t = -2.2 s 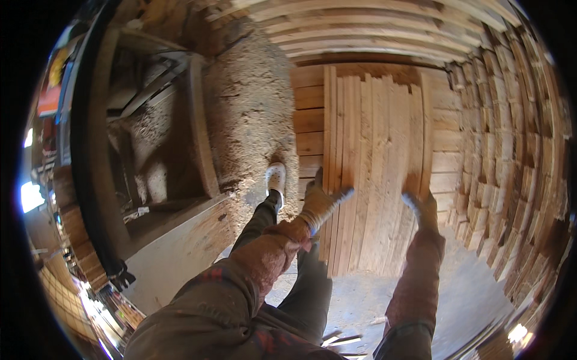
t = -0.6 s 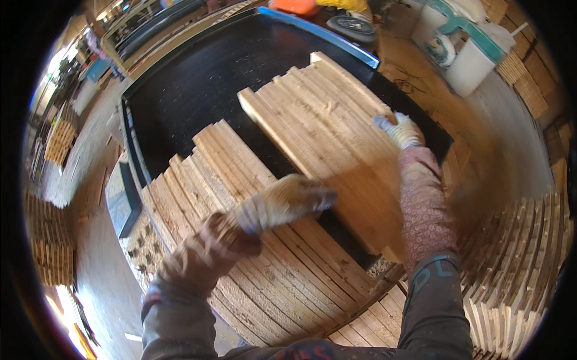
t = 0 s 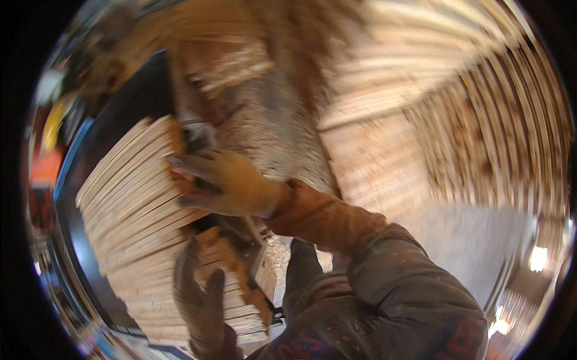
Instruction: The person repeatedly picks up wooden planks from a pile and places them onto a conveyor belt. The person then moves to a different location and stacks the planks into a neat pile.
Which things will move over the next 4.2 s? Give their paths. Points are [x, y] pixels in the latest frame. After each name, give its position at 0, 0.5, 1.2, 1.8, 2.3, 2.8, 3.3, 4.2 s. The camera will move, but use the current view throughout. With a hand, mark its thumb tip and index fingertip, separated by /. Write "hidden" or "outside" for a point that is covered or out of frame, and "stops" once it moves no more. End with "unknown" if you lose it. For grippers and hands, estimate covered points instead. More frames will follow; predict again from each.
small bundle of wooden planks: hidden [385, 150] [360, 149] [370, 152] [375, 160] [381, 165] [377, 168] [392, 192]
bundle of wooden planks: hidden [385, 202] [395, 218] [391, 197] [390, 189] [387, 195] [402, 228] [417, 237]
left hand: [227, 267]/[202, 241] [372, 164]/[365, 150] [358, 131]/[350, 120] [373, 144]/[368, 139] [382, 158]/[372, 159] [384, 177]/[384, 152] [386, 190]/[391, 166] [395, 216]/[399, 181]
right hand: [196, 194]/[190, 157] [397, 225]/[396, 229] [397, 220]/[399, 223] [398, 200]/[391, 201] [395, 194]/[388, 192] [391, 197]/[390, 197] [402, 234]/[400, 233] [413, 252]/[410, 245]

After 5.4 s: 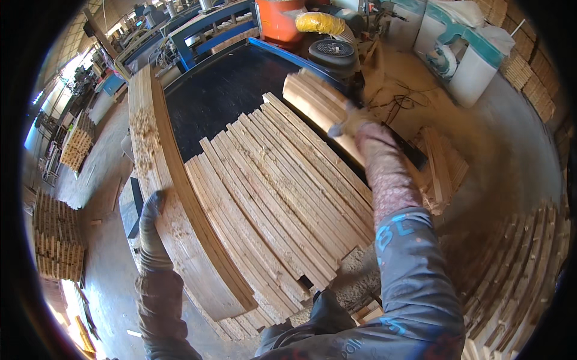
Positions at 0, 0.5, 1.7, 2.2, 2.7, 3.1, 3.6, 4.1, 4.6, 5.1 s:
small bundle of wooden planks: [341, 121] [318, 147] [318, 147] [318, 147] [318, 147] [318, 147] [318, 147] [318, 147] hidden hidden
bundle of wooden planks: [171, 193] [258, 154] [247, 184] [246, 184] [103, 277] [95, 299] [130, 285] [279, 342] outside [370, 342]
small bundle of wooden planks: hidden hidden [339, 122] [352, 128] [262, 69] [262, 69] [262, 69] [262, 69] hidden hidden
left hand: [151, 202]/[164, 184] [233, 160]/[258, 147] [253, 183]/[245, 186] [246, 183]/[242, 182] [74, 262]/[76, 250] [93, 308]/[93, 297] [135, 294]/[133, 276] [286, 343]/[291, 326] outside/[329, 354] [359, 340]/[375, 328]
right hand: [330, 134]/[352, 98] [294, 157]/[287, 136] [349, 123]/[355, 95] [356, 134]/[365, 119] [159, 287]/[167, 277] [159, 289]/[166, 281] [296, 351]/[305, 345] outside outside outside

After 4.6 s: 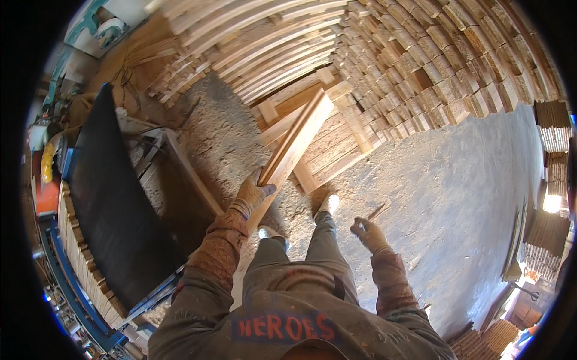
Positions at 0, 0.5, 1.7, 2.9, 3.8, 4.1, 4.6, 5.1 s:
bundle of wooden planks: [288, 157] [306, 116] [300, 135] [125, 266] [148, 279] stops
wide bundle of wooden planks: [316, 135] [316, 135] [316, 135] [316, 135] [316, 135] [316, 135] [316, 130] [317, 123]
left hand: [274, 183]/[268, 167] [302, 128]/[293, 108] [311, 147]/[297, 150] [270, 225]/[268, 222] [321, 202]/[318, 202] [291, 145]/[284, 141] [286, 93]/[279, 88] [291, 100]/[288, 95]
right hand: [352, 225]/[357, 219] [361, 182]/[366, 179] [309, 166]/[327, 143] [149, 276]/[118, 249] [267, 179]/[265, 161] [350, 172]/[354, 178] [348, 174]/[346, 178] [334, 158]/[337, 162]

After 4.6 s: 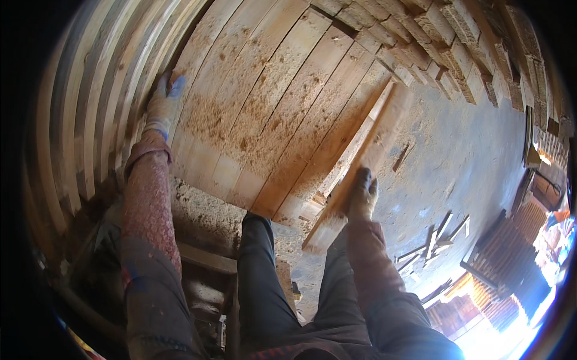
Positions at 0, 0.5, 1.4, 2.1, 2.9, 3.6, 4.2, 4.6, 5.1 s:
wide bundle of wooden planks: [275, 117] [273, 108] [269, 105] [260, 129] [277, 131] [295, 183] outside outside outside
left hand: [182, 77]/[169, 73] [192, 92]/[184, 83] [224, 118]/[230, 110] [267, 169]/[236, 158] [270, 171]/[254, 172] [298, 230]/[268, 216] unknown
right hand: [365, 167]/[361, 165] [337, 161]/[340, 154] [300, 149]/[289, 141] [292, 146]/[321, 80] [347, 110]/[347, 85] [379, 166]/[370, 137] outside/[186, 348] unknown

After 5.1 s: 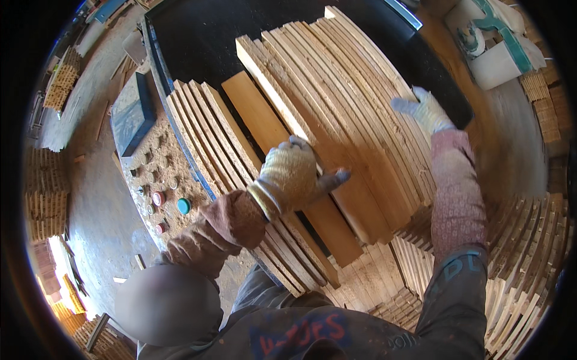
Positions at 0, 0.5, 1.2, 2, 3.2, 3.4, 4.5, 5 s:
wide bundle of wooden planks: [347, 126] [358, 166] [309, 136] [346, 124] stops
left hand: [345, 176]/[296, 160] [303, 177]/[306, 139] [305, 216]/[322, 178] [320, 166]/[313, 132] unknown
right hand: [392, 97]/[401, 93] [376, 80]/[397, 81] [356, 153]/[399, 127] outside unknown

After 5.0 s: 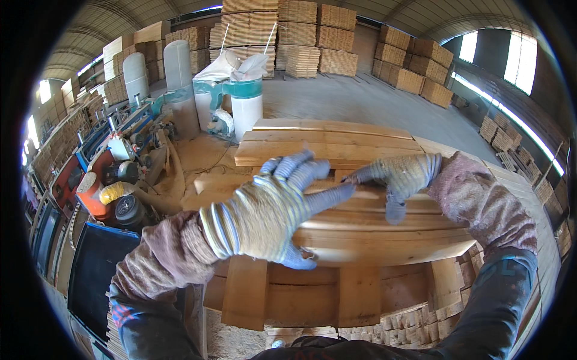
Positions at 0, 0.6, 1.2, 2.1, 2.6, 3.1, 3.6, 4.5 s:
bundle of pale wooden planks: [334, 229] [329, 206] [330, 206] [316, 194] [325, 161] [312, 175] [303, 187] [138, 199]
small bundle of pale wooden planks: [329, 144] [321, 132] [326, 125] [326, 108] [316, 102] [312, 135] hidden hidden
left hand: [310, 259]/[343, 186] [305, 233]/[331, 169] [308, 232]/[333, 167] [310, 213]/[331, 162] [315, 176]/[332, 132] [352, 221]/[338, 206] [338, 187]/[318, 199] [127, 200]/[112, 205]
right hand: [382, 214]/[345, 180] [365, 162]/[335, 136] [359, 147]/[340, 113] [360, 134]/[346, 99] [374, 110]/[352, 78] [359, 139]/[343, 110] [356, 152]/[349, 129] [131, 143]/[146, 119]

